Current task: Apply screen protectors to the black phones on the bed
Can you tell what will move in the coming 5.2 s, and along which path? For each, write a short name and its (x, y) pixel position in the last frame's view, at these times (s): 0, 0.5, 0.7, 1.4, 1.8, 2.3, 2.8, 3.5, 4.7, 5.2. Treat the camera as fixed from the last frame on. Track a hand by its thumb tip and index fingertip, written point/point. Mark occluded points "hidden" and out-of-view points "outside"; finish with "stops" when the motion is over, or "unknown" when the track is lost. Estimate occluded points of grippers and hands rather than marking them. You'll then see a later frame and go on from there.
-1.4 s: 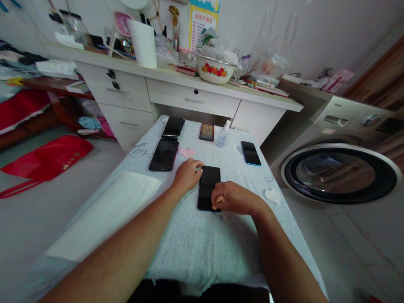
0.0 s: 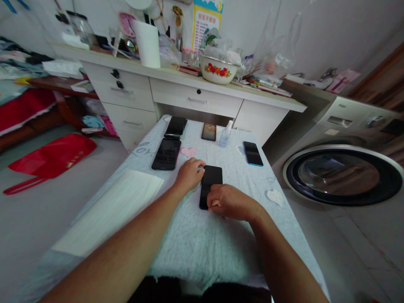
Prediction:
small orange wipe: (215, 203) (205, 203) (211, 204) (230, 203) (227, 203) (228, 196) (219, 200) (207, 190) (208, 188) (212, 203)
right hand: (214, 208)/(211, 212) (204, 204)/(201, 209) (211, 206)/(207, 212) (232, 206)/(228, 212) (227, 206)/(223, 210) (224, 198)/(221, 201) (220, 203)/(215, 209) (203, 190)/(199, 192) (206, 188)/(200, 191) (208, 206)/(203, 211)

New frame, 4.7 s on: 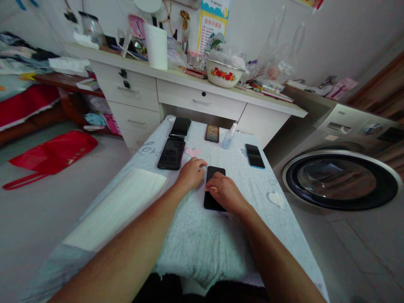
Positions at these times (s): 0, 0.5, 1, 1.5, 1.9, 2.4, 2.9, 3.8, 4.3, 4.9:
black phone with blue edges: (215, 188) (215, 188) (215, 188) (215, 188) (215, 188) (216, 188) (219, 186) (218, 186) (224, 185) (228, 185)
small orange wipe: (213, 189) (217, 202) (224, 191) (222, 203) (228, 189) (233, 185) (233, 186) (236, 180) (236, 180) (241, 174)
left hand: (203, 170)/(207, 166) (205, 173)/(207, 172) (207, 178)/(207, 180) (205, 178)/(206, 180) (206, 179)/(206, 181) (208, 181)/(209, 179) (214, 181)/(214, 175) (216, 182)/(219, 173) (228, 191)/(227, 177) (228, 211)/(230, 181)
right hand: (211, 188)/(205, 191) (213, 205)/(208, 210) (220, 192)/(218, 194) (218, 208)/(215, 212) (223, 192)/(220, 192) (227, 187)/(226, 187) (227, 187)/(226, 189) (227, 180)/(226, 180) (231, 179)/(223, 175) (238, 172)/(232, 169)

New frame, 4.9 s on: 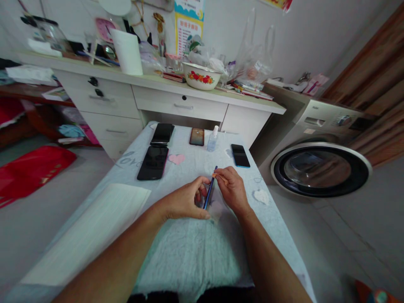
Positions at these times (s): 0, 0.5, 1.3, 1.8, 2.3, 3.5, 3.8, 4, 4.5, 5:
black phone with blue edges: (210, 190) (209, 190) (210, 187) (210, 187) (212, 183) stops
small orange wipe: (222, 178) (220, 186) (221, 183) (218, 188) (218, 187) (208, 198) (214, 190) (220, 183) (224, 178) (207, 193)
left hand: (209, 219)/(211, 187) (208, 219)/(211, 187) (205, 211)/(211, 183) (205, 210)/(201, 198) (203, 198)/(202, 192) (199, 198)/(198, 197) (200, 198)/(199, 195) (200, 198)/(200, 196) (195, 197)/(196, 195) (194, 196)/(195, 194)
right hand: (218, 177)/(213, 174) (215, 185)/(207, 184) (215, 181)/(210, 179) (213, 187)/(206, 185) (213, 185)/(207, 183) (205, 197)/(194, 194) (210, 189)/(202, 186) (216, 182)/(209, 178) (221, 178)/(216, 174) (203, 191)/(195, 185)

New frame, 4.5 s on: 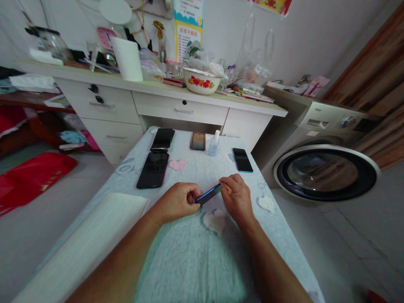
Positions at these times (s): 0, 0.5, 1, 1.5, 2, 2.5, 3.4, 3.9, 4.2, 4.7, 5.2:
small orange wipe: (227, 186) (209, 203) (218, 195) (230, 186) (211, 202) (214, 198) (231, 183) (223, 189) (219, 191) (235, 179) (234, 183)
left hand: (197, 206)/(198, 204) (196, 205)/(197, 204) (199, 206)/(197, 203) (198, 205)/(198, 204) (197, 203)/(197, 202) (198, 203)/(198, 202) (201, 196)/(201, 198) (195, 196)/(194, 197) (198, 195)/(196, 196) stops
right hand: (224, 185)/(218, 181) (205, 201)/(196, 195) (215, 193)/(206, 189) (226, 184)/(220, 180) (205, 198)/(197, 194) (211, 194)/(202, 191) (228, 181)/(222, 178) (220, 186)/(213, 182) (216, 188)/(209, 184) (232, 177)/(228, 176) (232, 182)/(226, 180)

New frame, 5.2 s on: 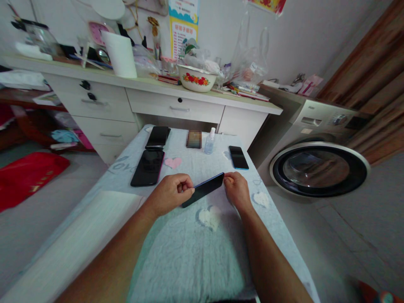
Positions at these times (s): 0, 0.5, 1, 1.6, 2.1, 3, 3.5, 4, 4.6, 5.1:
small orange wipe: (229, 179) (232, 177) (228, 181) (231, 176) (228, 182) (228, 180) (228, 180) (231, 176) (219, 184) (224, 180)
left hand: (193, 190)/(191, 193) (193, 190)/(192, 193) (193, 190)/(192, 193) (193, 190)/(191, 193) (192, 190)/(191, 193) (192, 189)/(191, 192) (192, 190)/(191, 192) (193, 191)/(192, 193) (193, 192)/(192, 193) (184, 203)/(193, 194)
right hand: (227, 178)/(222, 177) (226, 174)/(223, 174) (226, 180)/(221, 179) (226, 174)/(223, 174) (226, 182)/(221, 182) (225, 178)/(221, 177) (227, 181)/(222, 180) (226, 173)/(224, 172) (218, 182)/(210, 177) (222, 179)/(216, 175)

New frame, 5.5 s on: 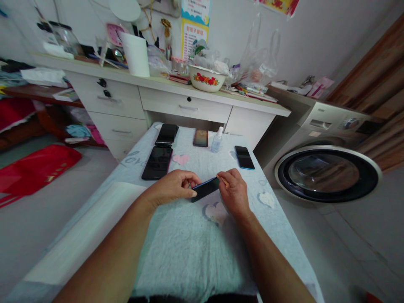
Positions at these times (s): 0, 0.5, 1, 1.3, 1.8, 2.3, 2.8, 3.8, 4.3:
small orange wipe: (224, 182) (219, 185) (224, 182) (214, 190) (217, 187) (209, 194) (207, 197) (206, 198) (210, 194)
right hand: (222, 180)/(215, 176) (217, 182)/(210, 178) (221, 180)/(215, 177) (211, 186)/(204, 182) (214, 185)/(207, 181) (207, 192)/(196, 186) (205, 191)/(193, 188) (201, 193)/(192, 195) (209, 190)/(199, 188)

